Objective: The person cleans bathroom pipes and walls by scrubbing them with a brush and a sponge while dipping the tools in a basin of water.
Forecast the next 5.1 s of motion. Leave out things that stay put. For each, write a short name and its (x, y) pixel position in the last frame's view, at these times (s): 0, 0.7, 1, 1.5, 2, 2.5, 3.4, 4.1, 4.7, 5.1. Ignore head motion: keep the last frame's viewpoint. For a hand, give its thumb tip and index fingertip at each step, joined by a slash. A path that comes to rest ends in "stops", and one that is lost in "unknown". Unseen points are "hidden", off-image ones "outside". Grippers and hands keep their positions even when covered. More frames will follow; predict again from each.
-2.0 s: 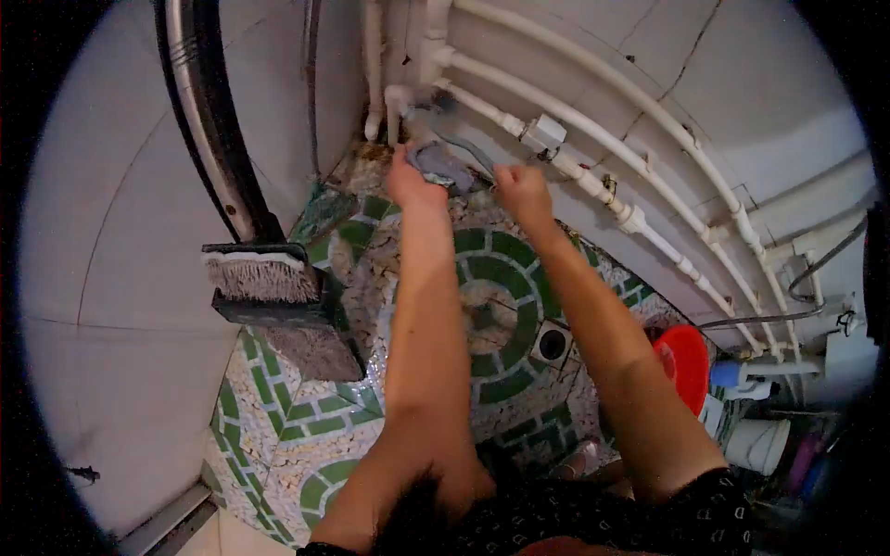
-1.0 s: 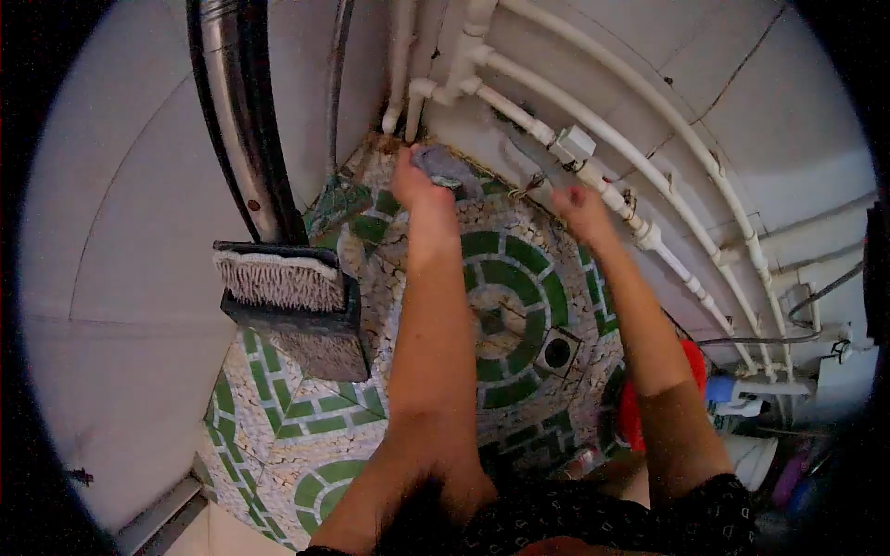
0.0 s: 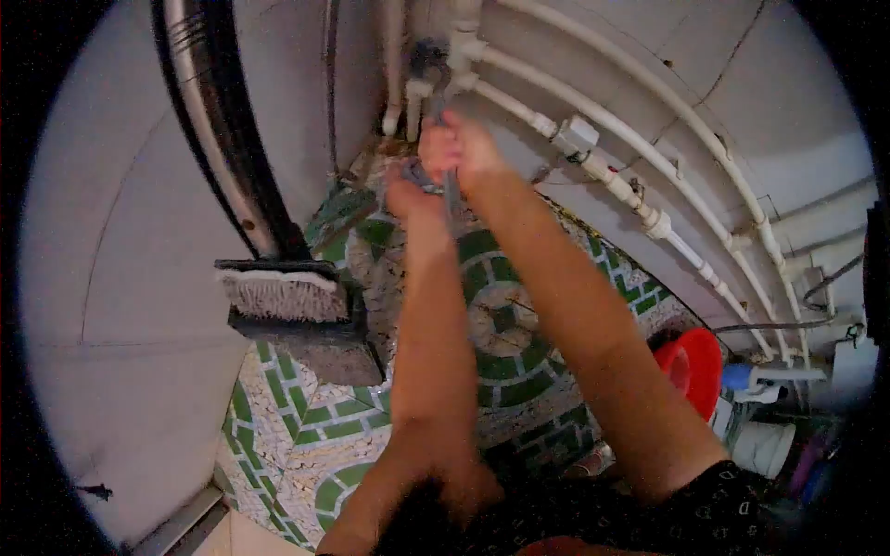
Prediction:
long-handled grey scrub brush: (439, 101) (472, 144) (469, 145) (469, 137) (453, 132) (440, 99) (471, 136) (564, 165) (584, 172) (569, 140)
grey and green sponge cloth: (419, 175) (423, 179) (425, 175) (429, 173) (431, 192) (415, 182) (420, 178) (427, 173) (442, 167) (443, 166)
left hand: (397, 158)/(408, 158) (381, 160)/(391, 155) (391, 160)/(400, 158) (407, 165)/(415, 162) (389, 174)/(398, 171) (375, 160)/(387, 152) (383, 162)/(395, 158) (388, 155)/(395, 151) (402, 152)/(412, 148) (398, 147)/(410, 141)
right hand: (440, 112)/(432, 125) (475, 149)/(471, 167) (464, 152)/(461, 169) (437, 184)/(440, 187) (477, 162)/(488, 171) (456, 132)/(458, 151) (465, 139)/(461, 155) (573, 233)/(571, 236) (614, 234)/(604, 252) (581, 182)/(582, 195)

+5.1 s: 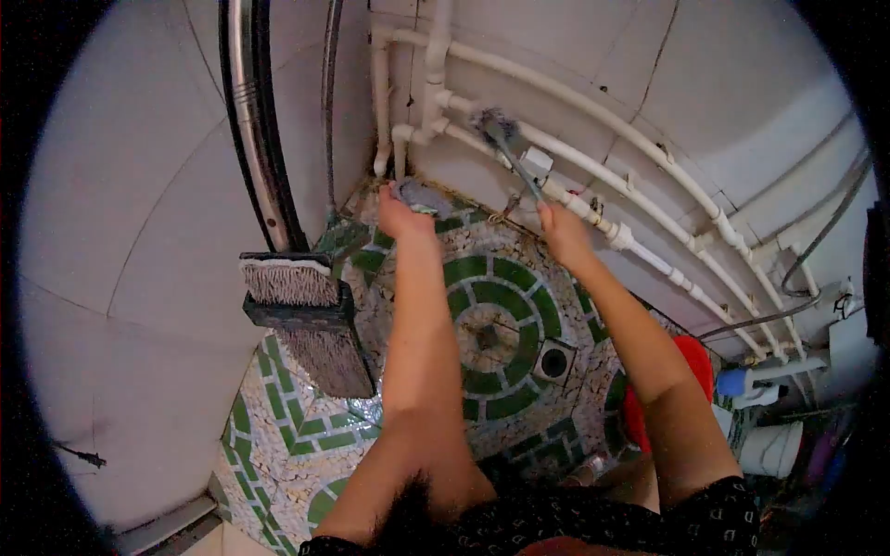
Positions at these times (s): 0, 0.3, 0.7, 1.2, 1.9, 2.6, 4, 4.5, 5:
long-handled grey scrub brush: (520, 167) (512, 129) (485, 98) (487, 105) (597, 150) (580, 144) (687, 373) (663, 406) (704, 373)
grey and green sponge cloth: (421, 197) (427, 197) (442, 196) (429, 194) (435, 189) (435, 191) (480, 194) (509, 199) (508, 194)
left hand: (384, 182)/(394, 177) (390, 179)/(400, 175) (405, 177)/(415, 174) (393, 179)/(401, 175) (400, 174)/(409, 169) (402, 176)/(411, 173) (450, 167)/(466, 161) (484, 176)/(497, 171) (483, 168)/(496, 164)
right hand: (531, 199)/(537, 213) (532, 171)/(546, 182) (496, 118)/(516, 140) (511, 123)/(534, 141) (620, 162)/(638, 172) (608, 158)/(637, 180) (680, 412)/(674, 410) (662, 433)/(661, 424) (702, 412)/(705, 402)

